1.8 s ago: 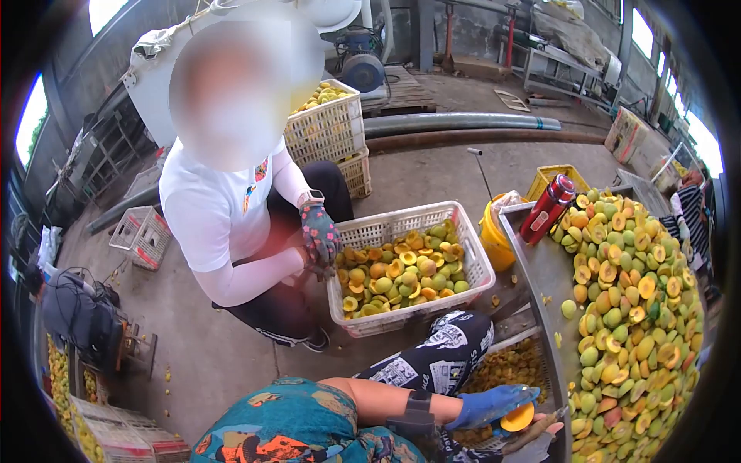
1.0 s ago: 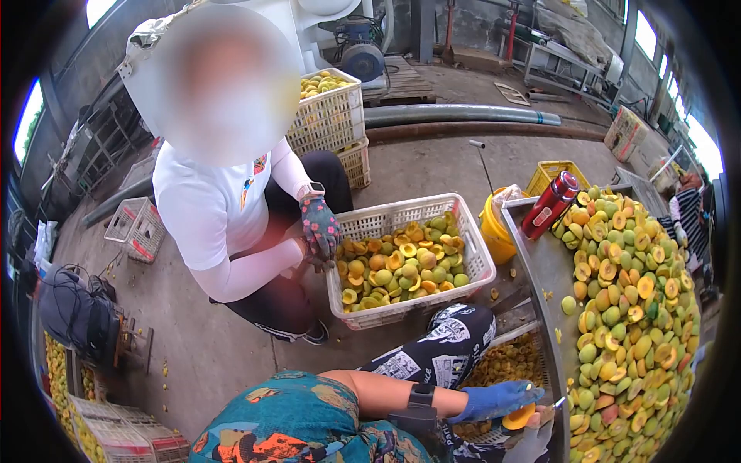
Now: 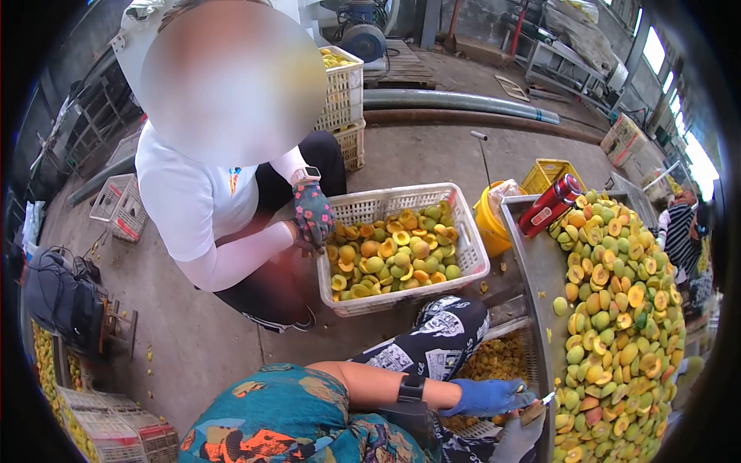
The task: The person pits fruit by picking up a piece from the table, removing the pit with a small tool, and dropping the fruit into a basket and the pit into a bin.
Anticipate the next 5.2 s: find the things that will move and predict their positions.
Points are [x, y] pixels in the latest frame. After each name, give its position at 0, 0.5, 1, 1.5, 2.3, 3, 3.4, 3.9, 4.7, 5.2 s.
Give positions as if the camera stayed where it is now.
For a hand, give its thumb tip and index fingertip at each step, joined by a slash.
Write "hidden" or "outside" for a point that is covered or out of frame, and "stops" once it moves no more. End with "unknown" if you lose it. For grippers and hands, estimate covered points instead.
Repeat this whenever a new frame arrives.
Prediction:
wooden-handled pitting tool: [536, 409] [541, 401] [534, 370] [537, 380] [541, 394] stops
orange peach half: [520, 391] [518, 390] [510, 377] [518, 384] [521, 398] stops
left hand: [533, 398]/[523, 405] [536, 397]/[525, 400] [521, 390]/[516, 376] [527, 400]/[525, 377] [529, 415]/[526, 387] [526, 411]/[527, 387] [529, 415]/[526, 389] stops
right hand: [512, 409]/[533, 402] [518, 404]/[533, 395] [522, 372]/[523, 371] [514, 385]/[525, 379] [517, 398]/[529, 393] [517, 396]/[528, 390] [517, 398]/[528, 393] stops

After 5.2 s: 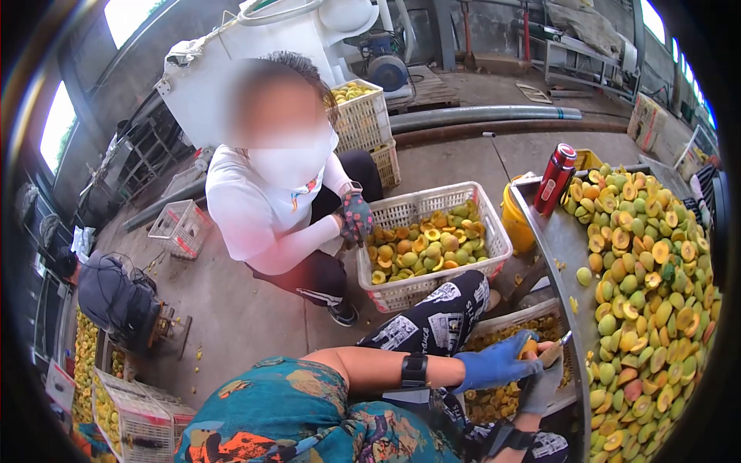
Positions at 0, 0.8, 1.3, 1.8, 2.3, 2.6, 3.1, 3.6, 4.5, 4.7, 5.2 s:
wooden-handled pitting tool: [553, 352] [555, 351] [553, 345] [534, 335] [531, 331] [551, 339] [560, 341] [549, 336] [517, 334] [518, 337] [523, 342]
orange peach half: [529, 348] [530, 348] [528, 340] [516, 321] [514, 324] [471, 234] hidden hidden hidden hidden hidden
small green peach half: [584, 277] [584, 277] [584, 277] [584, 277] [584, 277] [584, 277] [578, 277] [570, 277] [533, 313] [537, 316] [541, 326]
left hand: [538, 367]/[537, 342] [540, 364]/[538, 341] [532, 351]/[534, 341] [517, 327]/[528, 307] [512, 324]/[525, 307] [477, 244]/[481, 218] [587, 288]/[593, 274] [577, 269]/[583, 272] [535, 286]/[543, 309] [538, 289]/[545, 311] [543, 298]/[551, 321]
right hand: [528, 356]/[540, 351] [528, 353]/[541, 350] [532, 349]/[541, 341] [525, 344]/[539, 336] [523, 341]/[539, 334] [544, 346]/[554, 344] [551, 346]/[562, 343] [537, 340]/[553, 334] [504, 333]/[516, 331] [503, 337]/[515, 333] [509, 343]/[523, 337]

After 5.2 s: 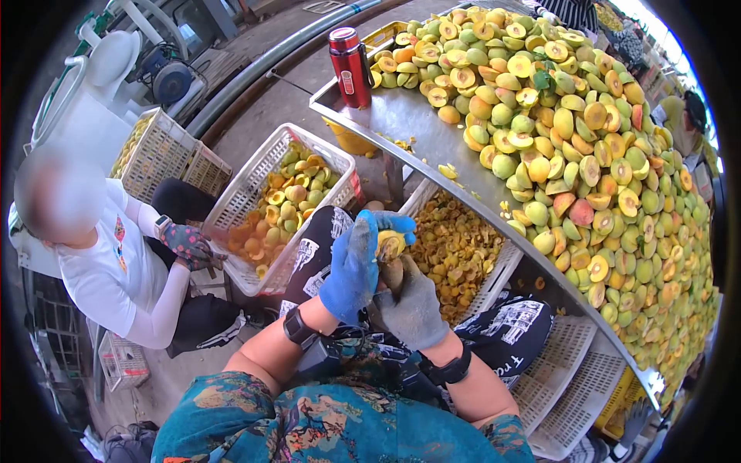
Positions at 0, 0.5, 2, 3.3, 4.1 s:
wooden-handled pitting tool: [391, 266] [381, 285] [434, 244] [422, 234] [391, 267]
small green peach half: [390, 244] [391, 261] [272, 127] hidden hidden
large yellow peach half: hidden hidden hidden [422, 209] [388, 243]
left hand: [361, 216]/[405, 225] [388, 223]/[410, 257] [284, 124]/[271, 116] [401, 165]/[434, 185] [345, 188]/[404, 219]
right hand: [374, 280]/[389, 259] [368, 296]/[375, 289] [431, 253]/[445, 250] [414, 248]/[420, 240] [379, 279]/[394, 266]

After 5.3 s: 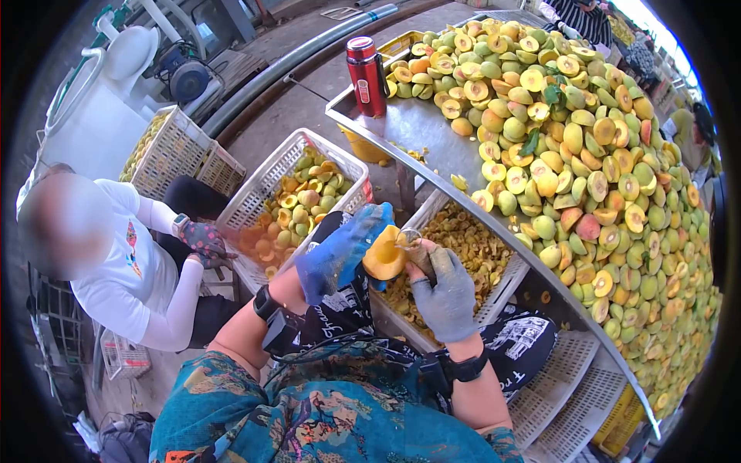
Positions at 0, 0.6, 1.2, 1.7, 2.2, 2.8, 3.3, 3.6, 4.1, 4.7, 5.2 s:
wooden-handled pitting tool: [416, 252] [443, 258] [487, 249] [439, 249] [426, 255] [411, 272] [394, 268] [405, 249] [403, 246] [412, 255] [482, 242]
yellow-green peach half: [482, 200] [482, 200] [489, 183] [431, 224] [427, 234] [416, 246] [392, 230] [369, 211] [371, 230] [361, 229] hidden
left hand: [387, 271]/[393, 225] [350, 164]/[346, 139] [492, 184]/[495, 174] [427, 209]/[446, 195] [416, 213]/[442, 216] [408, 207]/[433, 240] [382, 184]/[414, 212] [353, 190]/[380, 186] [360, 205]/[373, 215] [367, 218]/[366, 216] [470, 180]/[468, 158]
right hand: [408, 268]/[422, 241] [441, 269]/[456, 259] [477, 257]/[493, 249] [425, 262]/[439, 247] [416, 265]/[425, 260] [400, 281]/[393, 292] [388, 283]/[383, 293] [396, 265]/[395, 259] [397, 256]/[400, 251] [407, 263]/[421, 257] [470, 252]/[478, 246]

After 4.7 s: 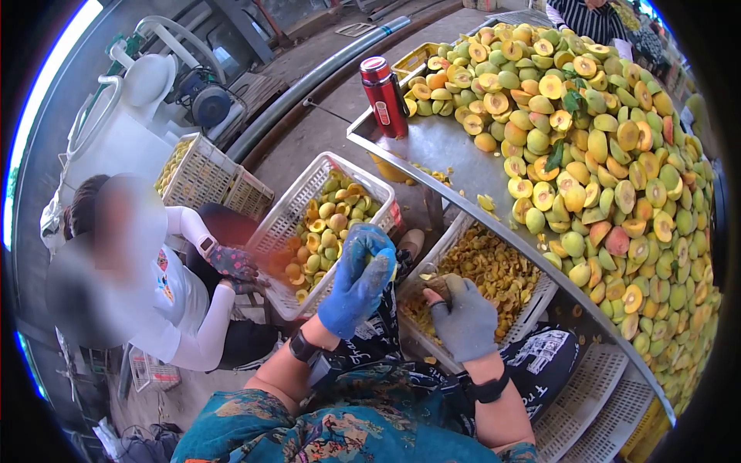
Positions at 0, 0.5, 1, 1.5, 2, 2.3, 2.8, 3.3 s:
wooden-handled pitting tool: [437, 285] [507, 270] [523, 265] [463, 279] [442, 294] [439, 306] [455, 319] [487, 283]
yellow-green peach half: [522, 210] [522, 210] [518, 207] [463, 257] [447, 271] [454, 286] [447, 253] hidden
left hand: [388, 254]/[387, 252] [494, 203]/[492, 180] [513, 210]/[514, 197] [425, 224]/[475, 225] [415, 246]/[460, 251] [452, 245]/[467, 277] [438, 217]/[458, 229] [379, 191]/[365, 166]
right hand: [432, 293]/[446, 286] [494, 282]/[503, 274] [512, 274]/[516, 268] [450, 291]/[462, 271] [428, 308]/[438, 291] [429, 316]/[433, 310] [479, 311]/[430, 337] [503, 284]/[470, 293]

